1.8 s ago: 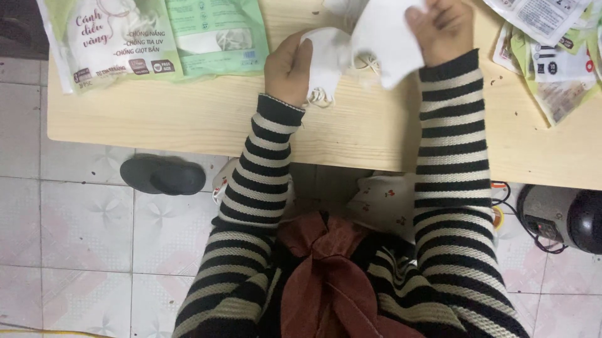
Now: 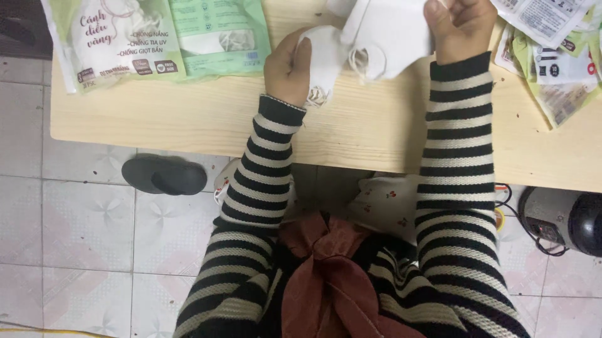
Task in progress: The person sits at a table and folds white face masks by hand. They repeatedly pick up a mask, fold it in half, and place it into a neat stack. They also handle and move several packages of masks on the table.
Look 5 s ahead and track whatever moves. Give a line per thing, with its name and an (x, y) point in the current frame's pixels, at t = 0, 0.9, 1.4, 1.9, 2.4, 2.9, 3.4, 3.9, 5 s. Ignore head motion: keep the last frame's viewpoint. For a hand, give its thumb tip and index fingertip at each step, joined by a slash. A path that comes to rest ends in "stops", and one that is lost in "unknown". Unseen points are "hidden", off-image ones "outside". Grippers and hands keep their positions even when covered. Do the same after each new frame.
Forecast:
stack of white face masks: (324, 62) (326, 62) (336, 75) (338, 71) (335, 71) (326, 73) (334, 79) (339, 75) (333, 66)
white face mask: (393, 36) (386, 43) (347, 67) (341, 66) (337, 66) hidden hidden hidden hidden
white face mask: hidden hidden hidden (386, 26) (383, 35) (375, 66) (349, 77) (344, 73) (335, 60)
left hand: (303, 41)/(313, 28) (304, 41)/(311, 29) (318, 45)/(326, 33) (317, 49)/(329, 37) (313, 49)/(326, 37) (307, 47)/(316, 35) (316, 44)/(330, 38) (328, 56)/(333, 39) (324, 51)/(326, 43)
right hand: outside (414, 6)/(417, 20) (360, 38)/(367, 40) (391, 33)/(413, 0) (402, 29)/(410, 26) (379, 37)/(382, 44) (347, 55)/(353, 59) (342, 58)/(358, 27) (428, 4)/(437, 11)

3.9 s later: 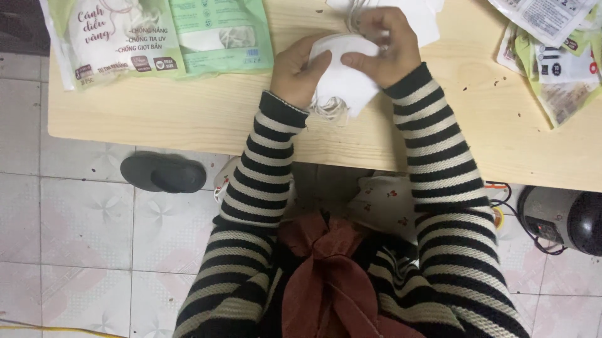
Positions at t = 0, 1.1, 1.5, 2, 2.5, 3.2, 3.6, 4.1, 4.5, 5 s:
stack of white face masks: (340, 73) (334, 64) (338, 71) (343, 67) (337, 61) (343, 73) (345, 68) (346, 69) (339, 66) (341, 68)
white face mask: (345, 71) (336, 58) hidden hidden hidden hidden hidden hidden hidden hidden
white face mask: hidden (400, 22) (351, 62) (346, 61) (339, 56) hidden hidden hidden hidden hidden
white face mask: hidden hidden hidden (393, 16) (408, 17) (356, 63) (349, 61) (349, 61) hidden hidden
white face mask: hidden hidden hidden hidden hidden hidden (394, 16) (401, 17) (402, 21) (359, 49)
left hand: (329, 53)/(334, 36) (325, 48)/(327, 41) (330, 42)/(335, 45) (322, 44)/(333, 45) (313, 39)/(319, 56) (326, 43)/(337, 46) (323, 45)/(334, 54) (324, 47)/(333, 45) (317, 42)/(324, 52) (318, 39)/(327, 52)
right hand: (343, 56)/(360, 24) (430, 1)/(439, 8) (369, 42)/(376, 44) (395, 28)/outside outside (369, 45)/(378, 46) (407, 19)/outside (420, 18)/(430, 16) outside (381, 29)/(386, 34)

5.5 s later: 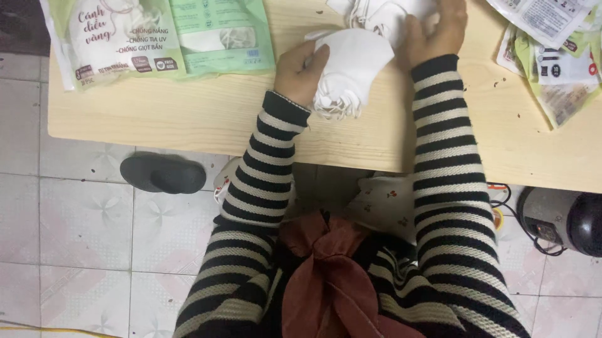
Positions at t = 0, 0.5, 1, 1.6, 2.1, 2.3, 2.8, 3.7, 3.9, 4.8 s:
stack of white face masks: (349, 69) (346, 74) (341, 64) (343, 62) (342, 59) (340, 61) (342, 63) (346, 72) stops
white face mask: (395, 13) (396, 16) (380, 30) (358, 49) (348, 50) (361, 40) (342, 53) (349, 67) (348, 67) hidden
white face mask: hidden hidden hidden hidden hidden hidden hidden (400, 14) (397, 24) (351, 62)
left hand: (325, 47)/(331, 61) (328, 54)/(332, 57) (315, 43)/(322, 33) (311, 34)/(320, 19) (309, 35)/(322, 25) (304, 35)/(317, 29) (319, 37)/(316, 26) (319, 59)/(336, 50) (320, 57)/(332, 46) (320, 37)/(337, 41)
right hand: (411, 14)/outside (427, 9)/(433, 9) unknown

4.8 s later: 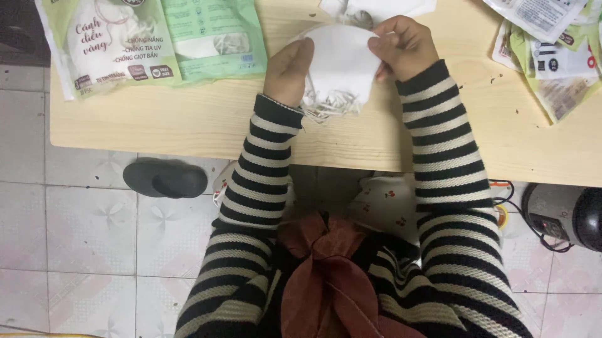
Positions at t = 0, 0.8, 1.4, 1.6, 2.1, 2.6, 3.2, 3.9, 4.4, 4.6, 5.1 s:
stack of white face masks: (337, 73) (332, 82) (340, 81) (338, 78) (334, 73) (327, 70) (333, 63) (333, 63) (328, 64) (327, 68) (332, 65)
white face mask: (342, 62) (359, 58) (344, 79) (340, 75) (336, 67) hidden hidden hidden hidden hidden hidden
white face mask: hidden hidden hidden (373, 13) (378, 15) (353, 44) (336, 52) (336, 52) hidden hidden hidden
white face mask: hidden hidden hidden hidden hidden hidden (388, 11) (386, 12) (394, 17) (360, 37) (334, 54)
left hand: (309, 39)/(327, 42) (317, 50)/(319, 47) (323, 59)/(326, 46) (318, 57)/(316, 46) (307, 50)/(312, 38) (297, 41)/(308, 32) (305, 44)/(310, 32) (306, 46)/(313, 33) (300, 45)/(306, 33) stops
right hand: (368, 39)/(376, 39) (383, 25)/(387, 28) (355, 43)/(363, 45) (391, 13)/(401, 2) (411, 3)/(419, 13) (382, 24)/(387, 27) (401, 4)/outside (393, 13)/outside outside (389, 18)/(396, 16) (361, 34)/(367, 39)

